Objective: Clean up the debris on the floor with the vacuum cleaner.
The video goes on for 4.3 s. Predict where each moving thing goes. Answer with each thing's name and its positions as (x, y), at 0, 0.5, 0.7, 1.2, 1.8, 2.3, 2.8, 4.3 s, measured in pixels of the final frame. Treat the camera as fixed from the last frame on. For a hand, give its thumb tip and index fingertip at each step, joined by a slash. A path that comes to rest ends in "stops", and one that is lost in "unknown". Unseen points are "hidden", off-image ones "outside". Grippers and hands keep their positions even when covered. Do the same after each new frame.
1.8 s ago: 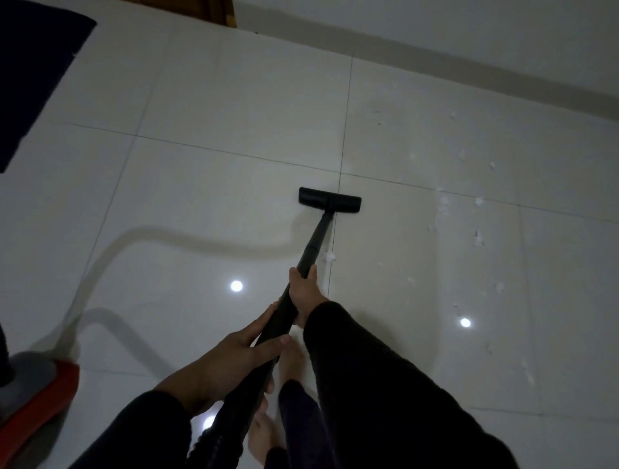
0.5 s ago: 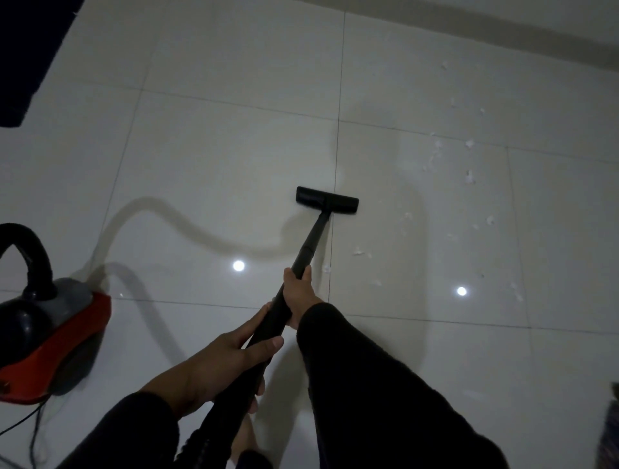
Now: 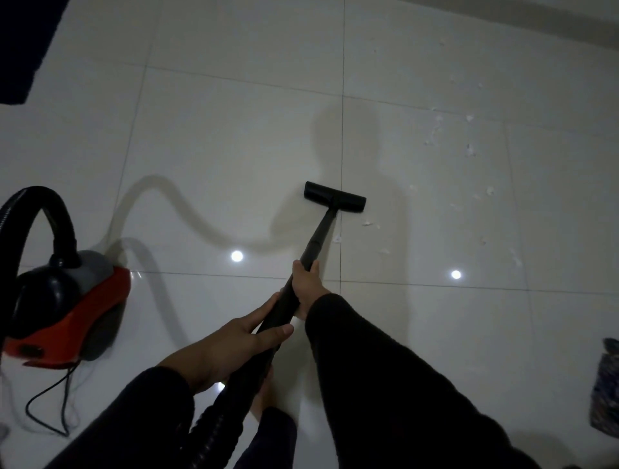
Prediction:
black vacuum wand with floor nozzle and hose: (309, 255) (288, 320) (286, 337) (326, 378) (401, 320) (451, 256) (438, 208) (437, 87)
left hand: (294, 324)/(289, 282) (253, 425)/(260, 363) outside/(255, 376) outside/(292, 411) (401, 407)/(384, 357) (484, 330)/(448, 294) (469, 269)/(443, 235) (462, 109)/(432, 100)
right hand: (292, 263)/(314, 259) (268, 322)/(294, 313) (268, 331)/(295, 323) (308, 378)/(316, 369) (380, 326)/(394, 319) (422, 272)/(431, 264) (411, 226)/(419, 222) (414, 108)/(420, 112)

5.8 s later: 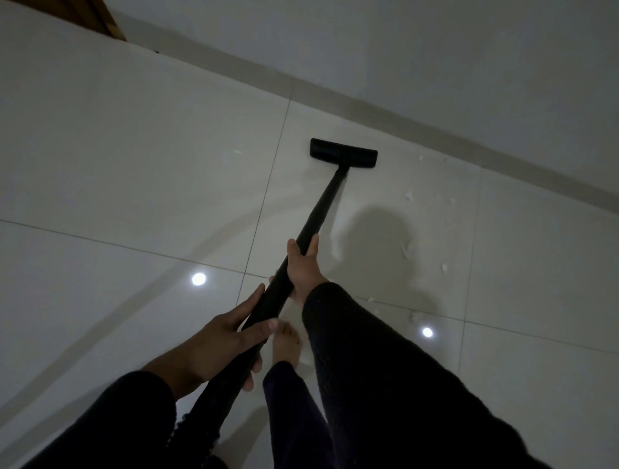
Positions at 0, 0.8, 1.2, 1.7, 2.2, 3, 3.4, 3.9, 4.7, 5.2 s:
black vacuum wand with floor nozzle and hose: (309, 231) (356, 183) (381, 182) (413, 194) (400, 262) (387, 358) (417, 399) (415, 460) outside outside
left hand: (280, 323)/(268, 278) (340, 244)/(322, 214) (375, 238)/(355, 211) (410, 250)/(387, 223) (392, 348)/(376, 299) outside/(366, 422) outside outside outside outside
right hand: (285, 243)/(313, 236) (332, 196)/(355, 194) (356, 196)/(377, 195) (388, 203)/(407, 203) (376, 266)/(396, 260) (354, 348)/(375, 331) (379, 387)/(397, 364) (374, 440)/(393, 413) outside outside

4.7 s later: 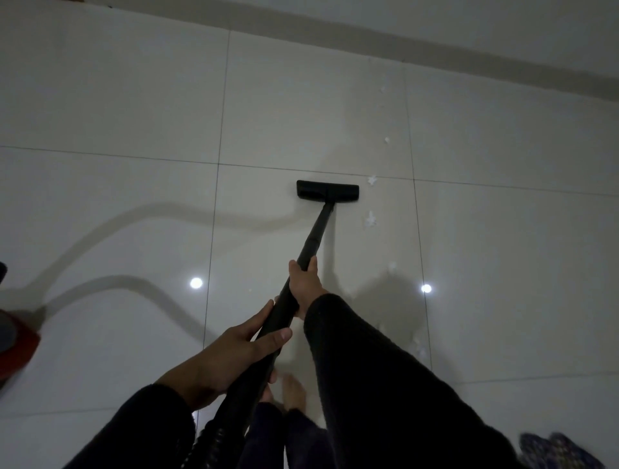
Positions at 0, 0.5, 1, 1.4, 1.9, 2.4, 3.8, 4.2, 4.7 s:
black vacuum wand with floor nozzle and hose: (309, 251) (325, 291) (311, 343) (298, 364) (316, 380) outside outside outside outside
left hand: (295, 333)/(280, 292) (320, 388)/(298, 340) outside/(278, 404) outside/(259, 429) outside/(280, 450) outside outside outside outside
right hand: (287, 265)/(311, 257) (301, 299)/(323, 289) (285, 342)/(311, 329) (277, 360)/(304, 345) (291, 377)/(317, 360) (266, 467)/(297, 445) outside outside outside

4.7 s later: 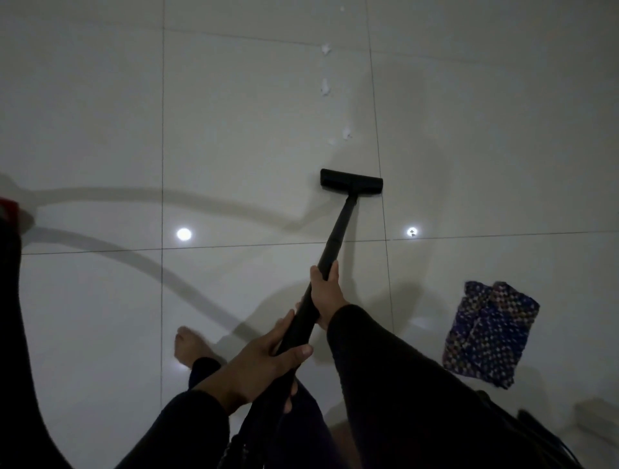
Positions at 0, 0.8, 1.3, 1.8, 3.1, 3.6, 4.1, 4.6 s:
black vacuum wand with floor nozzle and hose: (330, 254) (300, 241) (321, 185) (325, 136) outside outside outside outside
left hand: (313, 350)/(292, 302) (275, 329)/(265, 285) (316, 245)/(296, 215) (331, 187)/(307, 166) outside outside outside outside
right hand: (310, 268)/(334, 262) (285, 254)/(311, 250) (307, 202)/(327, 201) (311, 157)/(328, 155) (316, 9)/(334, 17) outside outside outside

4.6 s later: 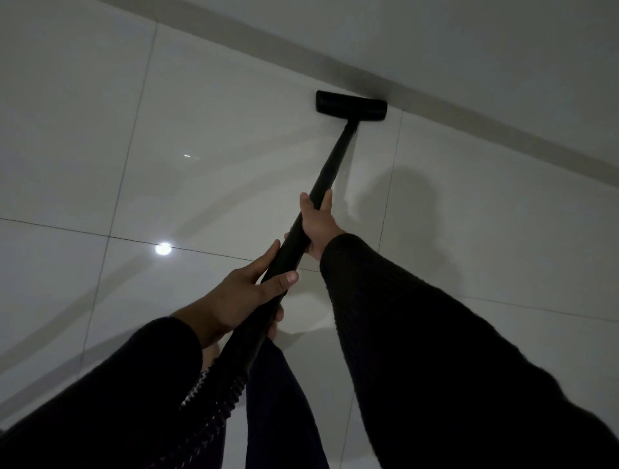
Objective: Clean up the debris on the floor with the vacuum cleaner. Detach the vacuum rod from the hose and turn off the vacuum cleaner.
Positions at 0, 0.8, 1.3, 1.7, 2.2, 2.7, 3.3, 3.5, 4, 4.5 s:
black vacuum wand with floor nozzle and hose: (322, 185) (152, 264) outside outside outside outside outside outside outside outside
left hand: (299, 277)/(279, 236) (84, 416)/(95, 338) outside outside outside outside outside outside outside outside
right hand: (298, 196)/(328, 191) (156, 267)/(198, 252) (4, 424)/(76, 385) outside outside outside outside outside outside outside

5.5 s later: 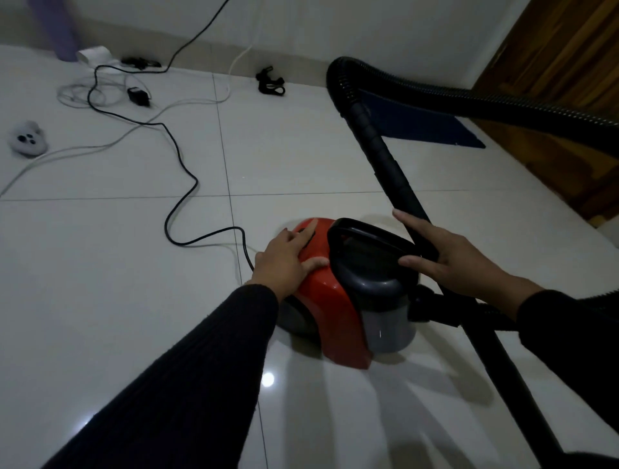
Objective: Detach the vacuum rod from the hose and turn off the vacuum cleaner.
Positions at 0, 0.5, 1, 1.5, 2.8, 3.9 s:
black vacuum wand with floor nozzle and hose: (441, 266) (447, 262) (469, 219) outside outside (378, 45)
red and black canister vacuum cleaner: (343, 290) (349, 289) (365, 255) (411, 77) (360, 42) (358, 81)
left hand: (327, 254)/(314, 218) (382, 243)/(392, 218) (419, 207)/(413, 197) outside (384, 9)/(377, 9) (372, 61)/(358, 52)
right hand: (398, 261)/(392, 210) (405, 257)/(422, 192) (432, 215)/(442, 160) outside outside (379, 53)/(365, 38)

